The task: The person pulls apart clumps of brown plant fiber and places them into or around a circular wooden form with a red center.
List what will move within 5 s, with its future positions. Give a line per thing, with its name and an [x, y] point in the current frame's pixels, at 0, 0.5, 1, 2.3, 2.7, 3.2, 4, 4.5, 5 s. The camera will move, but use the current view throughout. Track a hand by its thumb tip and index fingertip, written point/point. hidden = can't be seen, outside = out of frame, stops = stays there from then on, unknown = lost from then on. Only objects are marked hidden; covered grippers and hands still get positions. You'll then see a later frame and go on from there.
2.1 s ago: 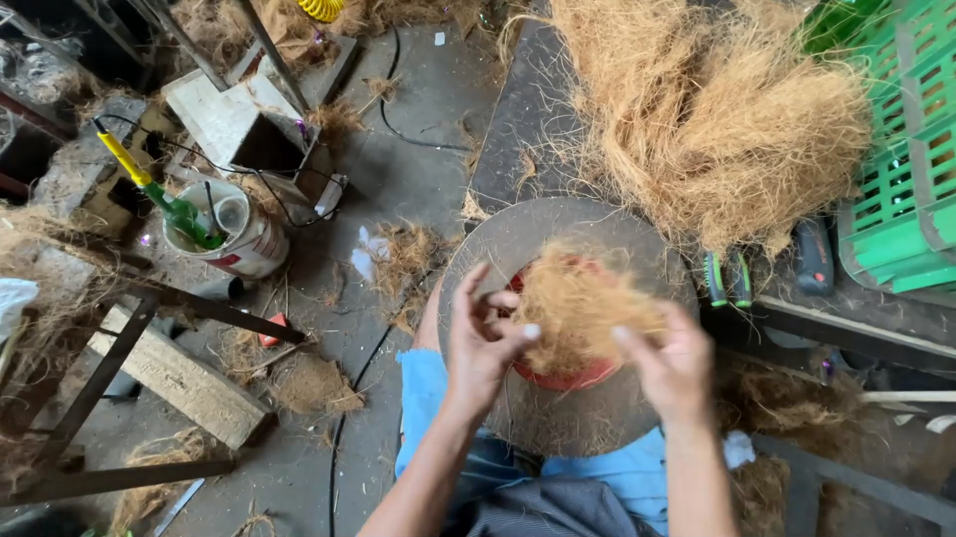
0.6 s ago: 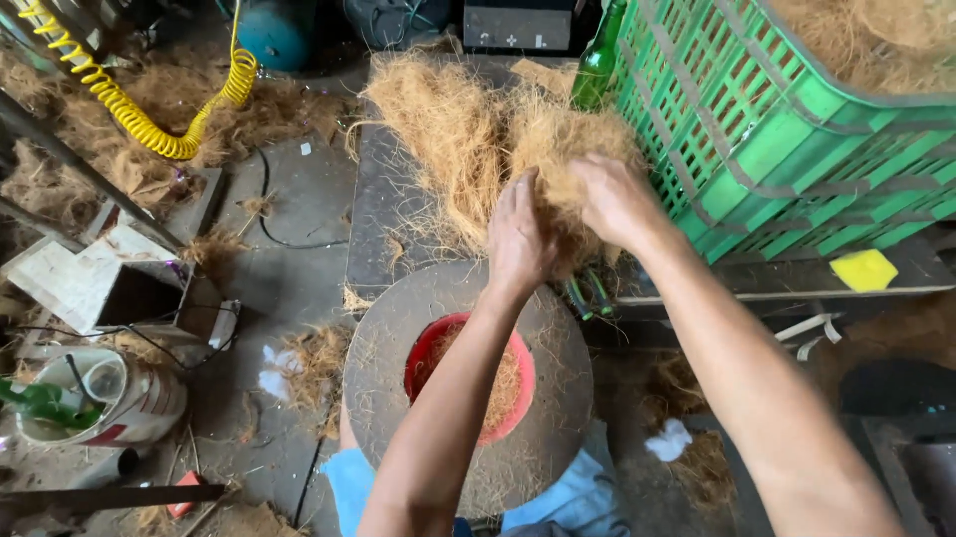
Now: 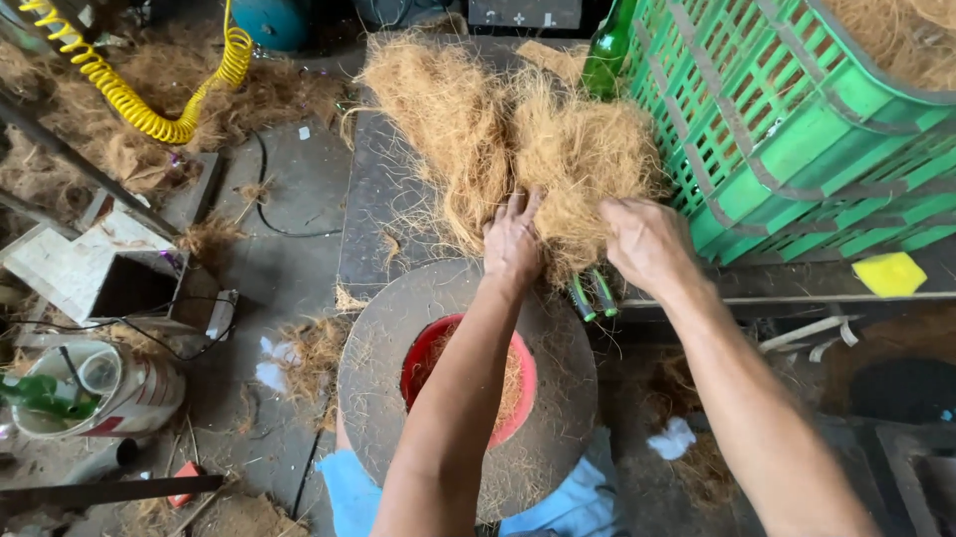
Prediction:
clump of brown plant fiber: [595, 224] [667, 217] hidden [458, 384] [463, 379] [454, 375] [443, 381] [458, 379] [443, 388]
left hand: [526, 245]/[535, 189] [526, 231]/[534, 198] [537, 237]/[525, 191] [411, 407]/[416, 415] [404, 406]/[402, 417] [398, 405]/[377, 404] [423, 414]/[394, 396] [415, 414]/[406, 405] [436, 424]/[413, 402]
right hand: [620, 233]/[601, 219] [719, 227]/[709, 218] unknown

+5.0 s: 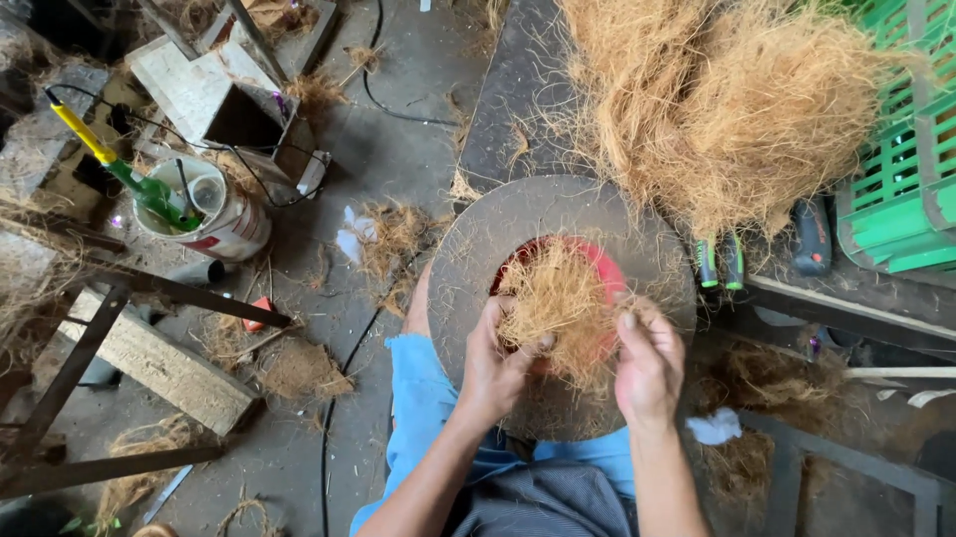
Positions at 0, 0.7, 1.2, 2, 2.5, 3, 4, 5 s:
clump of brown plant fiber: [560, 303] [570, 350] [606, 348] [589, 309] [584, 296] [573, 304] [591, 322] [569, 295]
left hand: [556, 334]/[533, 306] [538, 304]/[543, 297] [505, 294]/[504, 286] [569, 335]/[554, 294] [586, 352]/[569, 316] [515, 304]/[508, 274] [512, 316]/[509, 320] [540, 301]/[526, 284]
right hand: [621, 318]/[616, 310] [577, 333]/[581, 295] [631, 341]/[625, 311] [610, 282]/[621, 267] [644, 272]/[631, 271] [699, 282]/[661, 277] [631, 301]/[638, 277] [685, 270]/[662, 267]

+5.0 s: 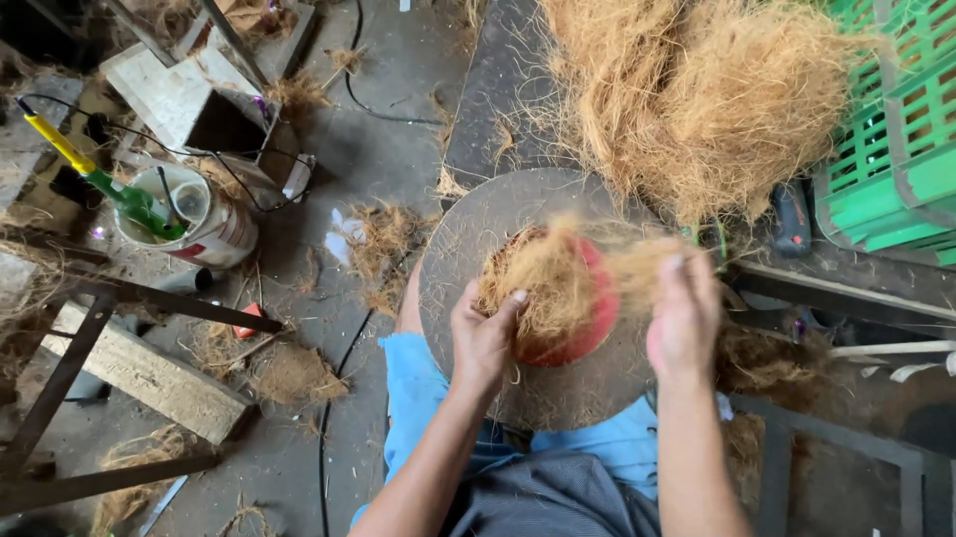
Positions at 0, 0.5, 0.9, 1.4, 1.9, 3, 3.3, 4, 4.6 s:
clump of brown plant fiber: [556, 283] [551, 277] [553, 277] [548, 281] [556, 279] [550, 270] [552, 276] [530, 292] [562, 293]
left hand: [528, 291]/[513, 275] [540, 295]/[522, 274] [560, 326]/[542, 286] [540, 325]/[529, 300] [536, 339]/[525, 303] [552, 310]/[546, 309] [536, 298]/[536, 289] [473, 259]/[467, 218] [562, 341]/[546, 270]
right hand: [668, 254]/[646, 252] [575, 295]/[572, 274] [574, 306]/[578, 297] [560, 321]/[556, 309] [607, 289]/[612, 275] [563, 306]/[567, 290] [560, 313]/[568, 320] [576, 397]/[556, 358] [587, 326]/[580, 315]

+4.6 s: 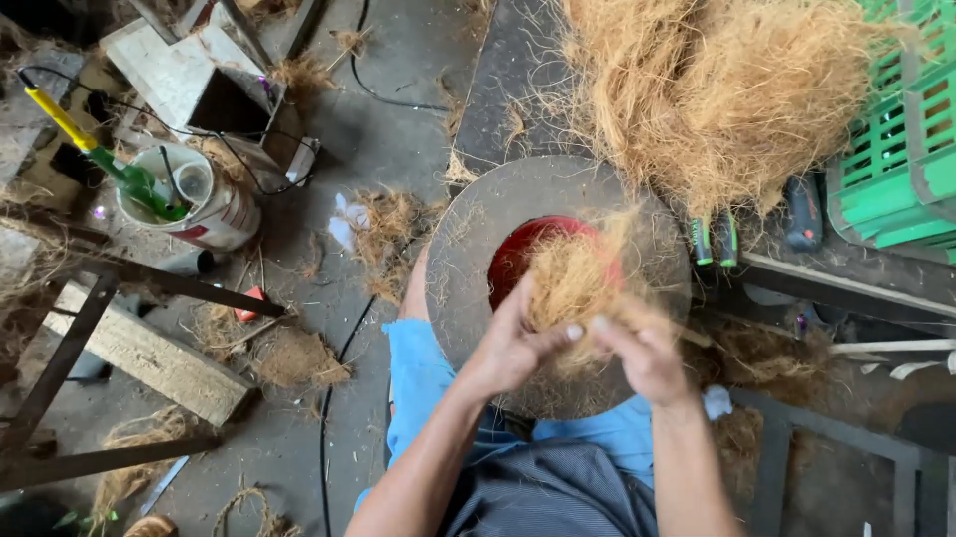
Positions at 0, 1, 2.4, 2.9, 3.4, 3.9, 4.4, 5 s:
clump of brown plant fiber: [577, 283] [570, 284] [615, 288] [617, 290] [617, 290] [613, 293] stops
left hand: [575, 331]/[561, 259] [509, 293]/[495, 266] [511, 277]/[518, 284] [586, 325]/[591, 316] [597, 323]/[595, 323] [565, 311]/[564, 316] [548, 316]/[563, 307] [563, 315]/[568, 315]
right hand: [601, 317]/[593, 306] [668, 260]/[651, 254] [671, 261]/[660, 278] [660, 267]/[650, 260] [658, 280]/[652, 269] stops

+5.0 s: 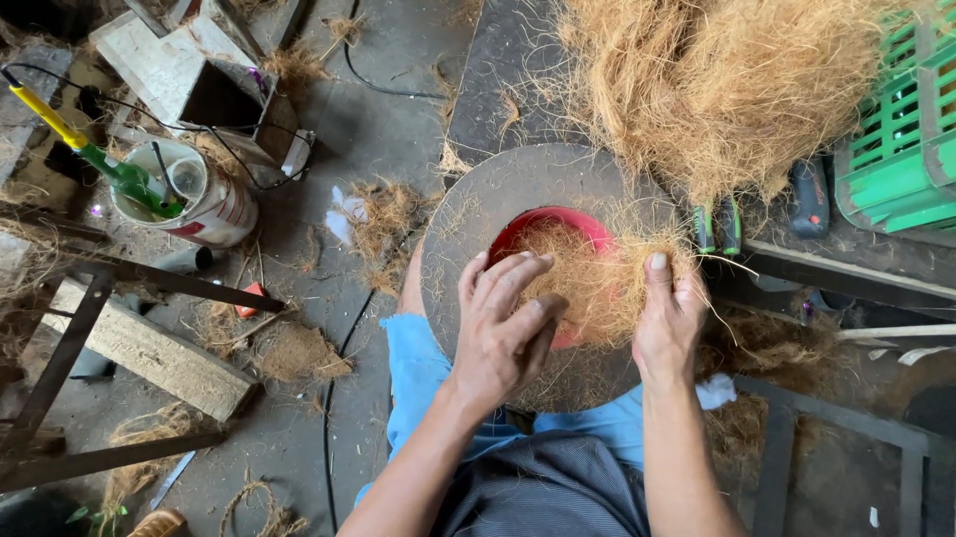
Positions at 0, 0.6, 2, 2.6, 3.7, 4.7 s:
clump of brown plant fiber: [605, 286] [598, 289] [573, 288] [579, 285] [557, 272] [596, 281]
left hand: [558, 309]/[563, 309] [323, 272]/[325, 267] [477, 264]/[470, 259] [587, 308]/[575, 249] [518, 249]/[518, 237] [526, 263]/[518, 240]
right hand: [661, 273]/[659, 261] [669, 263]/[665, 253] [619, 267]/[610, 254] [618, 256]/[611, 240] [596, 270]/[603, 230] [619, 276]/[622, 255]

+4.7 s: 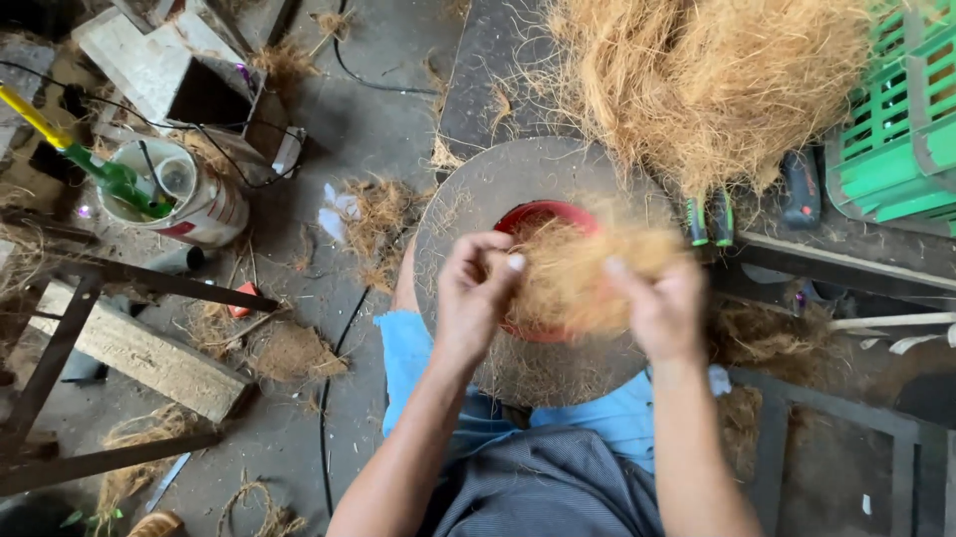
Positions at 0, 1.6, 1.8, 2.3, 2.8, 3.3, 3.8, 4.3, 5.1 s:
clump of brown plant fiber: hidden hidden hidden [770, 162] outside [652, 300] [530, 287] [532, 245] [550, 274]
left hand: [520, 259]/[512, 236] [569, 270]/[556, 240] [637, 246]/[628, 196] [710, 181]/[746, 119] [708, 154]/[731, 91] [593, 313]/[608, 277] [514, 275]/[516, 249] [533, 241]/[531, 225] [553, 252]/[528, 237]
right hand: [613, 271]/[616, 249] outside [744, 122]/outside [776, 209]/[793, 194] outside [703, 313]/[658, 339] [568, 268]/[578, 294] [535, 287]/[546, 256] [612, 249]/[598, 250]

